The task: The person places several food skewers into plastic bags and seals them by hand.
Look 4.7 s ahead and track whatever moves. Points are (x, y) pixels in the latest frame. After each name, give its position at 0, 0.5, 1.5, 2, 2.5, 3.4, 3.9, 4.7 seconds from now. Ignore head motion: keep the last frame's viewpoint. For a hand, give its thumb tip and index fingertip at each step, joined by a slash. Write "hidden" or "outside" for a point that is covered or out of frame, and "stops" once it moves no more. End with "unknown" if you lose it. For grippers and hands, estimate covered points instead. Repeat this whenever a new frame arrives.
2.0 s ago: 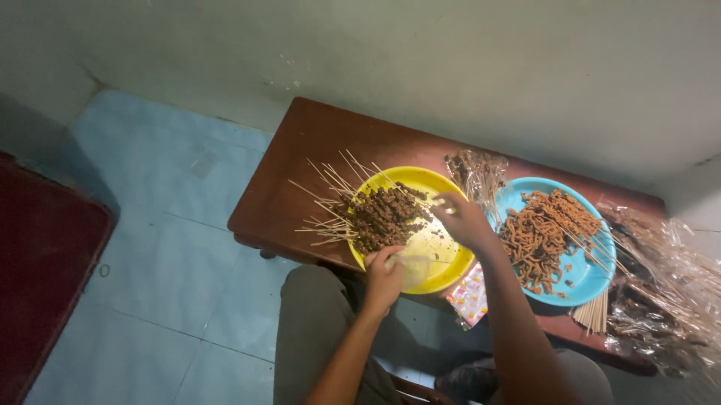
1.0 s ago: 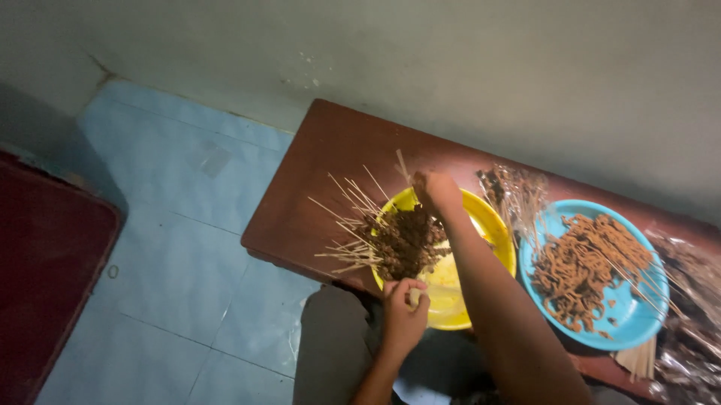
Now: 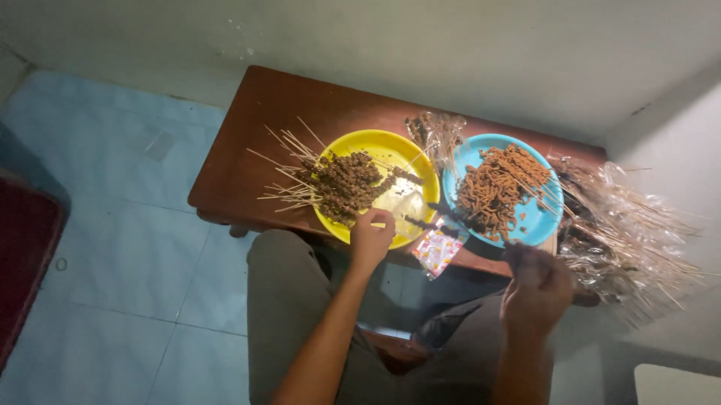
clear plastic bag: (406, 223) (418, 231) (392, 225) (398, 226) (402, 229) (408, 233) (414, 237) (399, 235)
pair of dark meat skewers: (435, 220) (429, 251) (392, 220) hidden hidden (410, 231) (412, 240) (399, 235)
pair of dark meat skewers: hidden hidden hidden hidden (329, 172) (430, 175) (448, 241) (401, 231)
left hand: (391, 219)/(392, 219) (412, 225)/(415, 220) (392, 211)/(391, 206) (400, 220)/(404, 216) (400, 224)/(399, 223) (402, 225)/(400, 214) (407, 219)/(409, 212) (393, 218)/(395, 210)
right hand: (528, 256)/(523, 251) (475, 287)/(472, 282) (411, 204)/(416, 197) (309, 144)/(321, 129) (306, 146)/(315, 156) (515, 182)/(508, 187) (503, 265)/(496, 257) (435, 199)/(434, 196)

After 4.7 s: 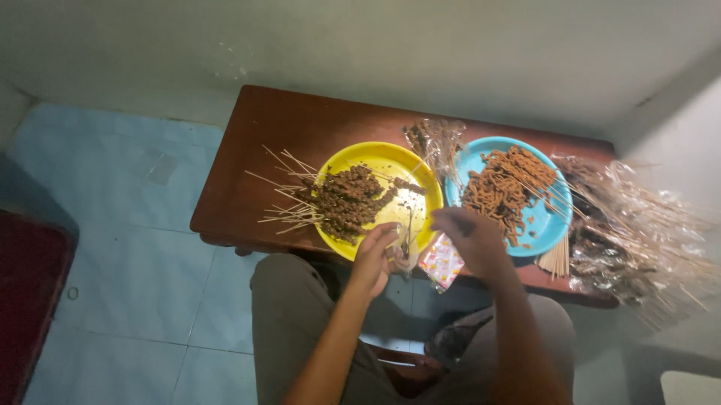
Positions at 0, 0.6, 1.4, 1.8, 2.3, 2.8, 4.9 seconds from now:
clear plastic bag: (403, 252) (398, 254) (401, 252) (416, 276) (426, 293) (413, 278) hidden
pair of dark meat skewers: (403, 252) (397, 254) (401, 253) (416, 277) (423, 289) (414, 275) hidden
pair of dark meat skewers: (406, 247) (398, 251) (401, 253) (416, 277) (423, 289) (414, 275) hidden
dark meat skewer: (386, 197) (390, 194) (449, 212) (451, 281) (429, 288) (412, 275) hidden
left hand: (396, 235)/(398, 226) (392, 240)/(395, 235) (394, 237)/(396, 231) (411, 257)/(422, 252) (419, 271)/(427, 265) (408, 257)/(413, 251) (388, 265)/(389, 265)
right hand: (437, 216)/(436, 212) (409, 168)/(410, 175) (513, 211)/(513, 213) (513, 308)/(508, 304) (457, 291)/(451, 285) (434, 301)/(448, 287) (643, 176)/(637, 171)

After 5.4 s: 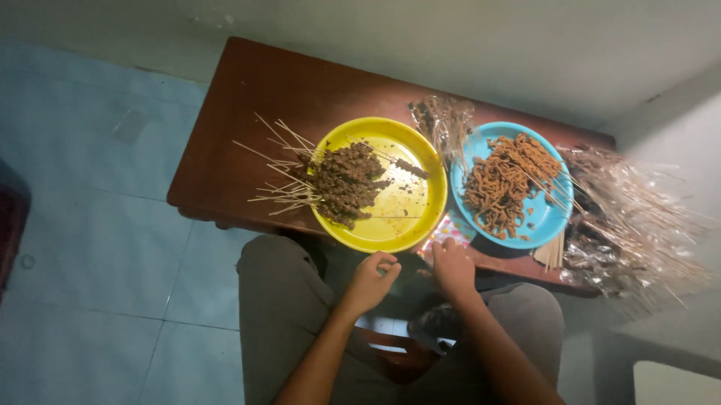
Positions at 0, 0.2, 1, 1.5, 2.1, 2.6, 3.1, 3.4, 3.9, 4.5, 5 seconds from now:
clear plastic bag: hidden hidden hidden hidden (468, 240) (467, 249) (445, 259) (449, 250) (340, 259) (352, 280) (386, 272)
colorful patterned packet of plastic bags: (447, 236) (447, 238) (466, 248) (467, 250) (469, 235) (443, 231) (461, 248) (463, 250) (440, 242) (450, 239) (467, 252)
left hand: (399, 265)/(395, 261) (407, 277)/(402, 271) (461, 246)/(455, 250) (462, 246)/(459, 243) (476, 260)/(474, 257) (442, 241)/(426, 226) (417, 253)/(409, 231) (426, 246)/(420, 232) (296, 274)/(291, 276) (310, 271)/(312, 255) (351, 236)/(354, 224)
right hand: (434, 256)/(435, 249) (437, 258)/(437, 256) (470, 237)/(463, 231) (472, 241)/(464, 239) (465, 248)/(467, 241) (444, 246)/(444, 239) (494, 238)/(485, 241) (463, 250)/(459, 255) (454, 245)/(457, 239) (443, 244)/(446, 232) (426, 246)/(423, 244)

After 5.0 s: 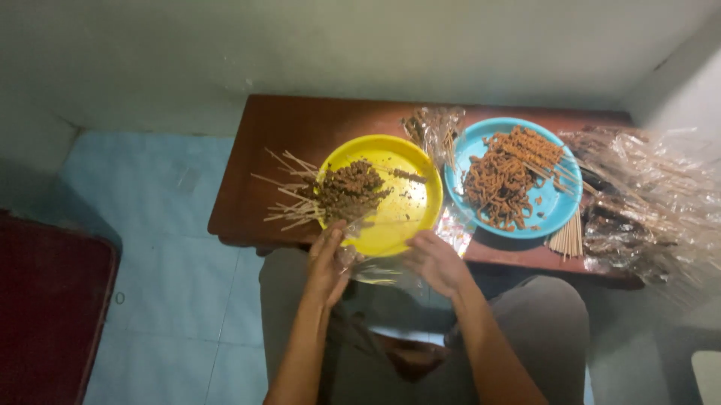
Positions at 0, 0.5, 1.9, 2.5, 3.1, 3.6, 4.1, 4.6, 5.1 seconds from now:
clear plastic bag: (374, 261) (415, 240) (425, 259) (387, 252) (374, 252) (364, 240) (364, 240) (361, 249) (360, 241)
pair of dark meat skewers: (409, 175) (409, 175) (409, 175) (409, 175) hidden hidden (372, 173) (358, 176) (342, 179)
left hand: (337, 231)/(342, 222) (370, 224)/(364, 233) (418, 264)/(414, 247) (376, 248)/(373, 236) (365, 257)/(354, 249) (359, 244)/(347, 246) (357, 240)/(347, 244) stops
right hand: (417, 238)/(415, 236) (476, 214)/(478, 216) (437, 244)/(435, 226) (393, 263)/(396, 237) (385, 175)/(387, 173) (359, 153)/(361, 151) (355, 141)/(354, 142) (298, 162)/(313, 162) (305, 159)/(311, 158)

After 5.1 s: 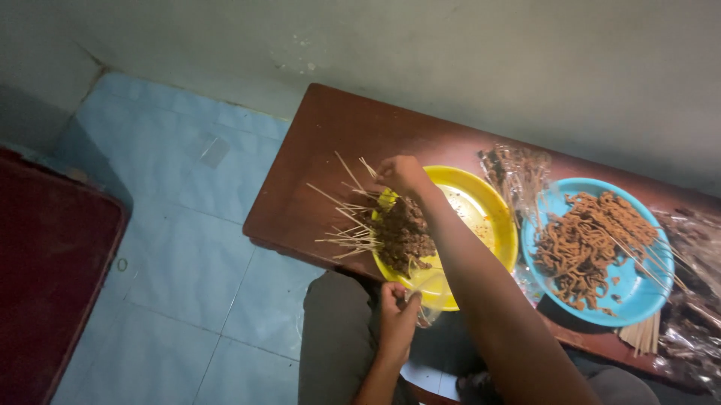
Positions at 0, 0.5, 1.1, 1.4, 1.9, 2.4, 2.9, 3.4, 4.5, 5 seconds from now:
clear plastic bag: (426, 296) (427, 293) (463, 288) (499, 307) (494, 327) (464, 315) (472, 320) (480, 326) (467, 314) (497, 328)
pair of dark meat skewers: (406, 209) (435, 215) (517, 291) (542, 325) (509, 335) (465, 316) hidden hidden (468, 318) (500, 335)
pair of dark meat skewers: hidden hidden hidden hidden hidden hidden (415, 214) (404, 247) (509, 238) (532, 332)
left hand: (417, 294)/(407, 294) (418, 293)/(405, 291) (454, 275)/(443, 269) (499, 285)/(491, 280) (488, 306)/(484, 296) (457, 300)/(459, 290) (472, 299)/(472, 286) (480, 302)/(482, 318) (464, 297)/(460, 286) (498, 293)/(496, 283)
right hand: (373, 180)/(378, 180) (452, 190)/(448, 184) (632, 331)/(638, 334) (620, 365)/(625, 365) (536, 344)/(540, 339) (460, 202)/(466, 194) (403, 169)/(418, 163) (371, 223)/(364, 221) (625, 248)/(613, 252) (624, 370)/(598, 356)

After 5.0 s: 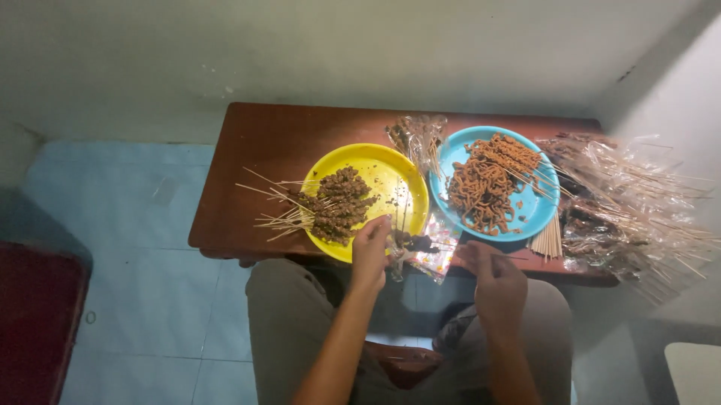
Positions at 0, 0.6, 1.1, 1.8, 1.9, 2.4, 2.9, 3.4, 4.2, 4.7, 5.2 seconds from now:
clear plastic bag: (397, 252) (394, 256) (397, 241) (408, 240) (410, 241) (408, 247) (401, 251) (396, 256) (490, 234) (636, 147) (606, 140)
pair of dark meat skewers: (395, 254) (394, 248) (393, 242) (403, 237) (406, 238) (404, 245) (398, 252) (394, 259) (486, 235) (620, 135) hidden
pair of dark meat skewers: (415, 242) (394, 251) (393, 242) (403, 237) (406, 238) (404, 245) (398, 252) (394, 259) (486, 235) (620, 135) hidden
dark meat skewer: hidden hidden hidden (325, 208) (325, 204) (369, 178) (417, 247) (395, 257) (486, 235) (620, 135) hidden
left hand: (387, 222)/(390, 217) (387, 216)/(387, 212) (368, 204)/(367, 205) (397, 217)/(396, 219) (398, 220)/(397, 222) (396, 226)/(395, 226) (398, 226)/(399, 221) (386, 221)/(388, 214) (373, 252)/(381, 251) (379, 280)/(383, 284) (388, 278)/(394, 280)
right hand: (481, 247)/(468, 246) (411, 242)/(426, 230) (429, 207)/(432, 216) (277, 222)/(277, 214) (278, 219)/(279, 219) (427, 154)/(422, 152) (483, 253)/(477, 243) (461, 254)/(459, 243) (530, 218)/(525, 224) (678, 149)/(676, 154) (675, 191)/(683, 194)

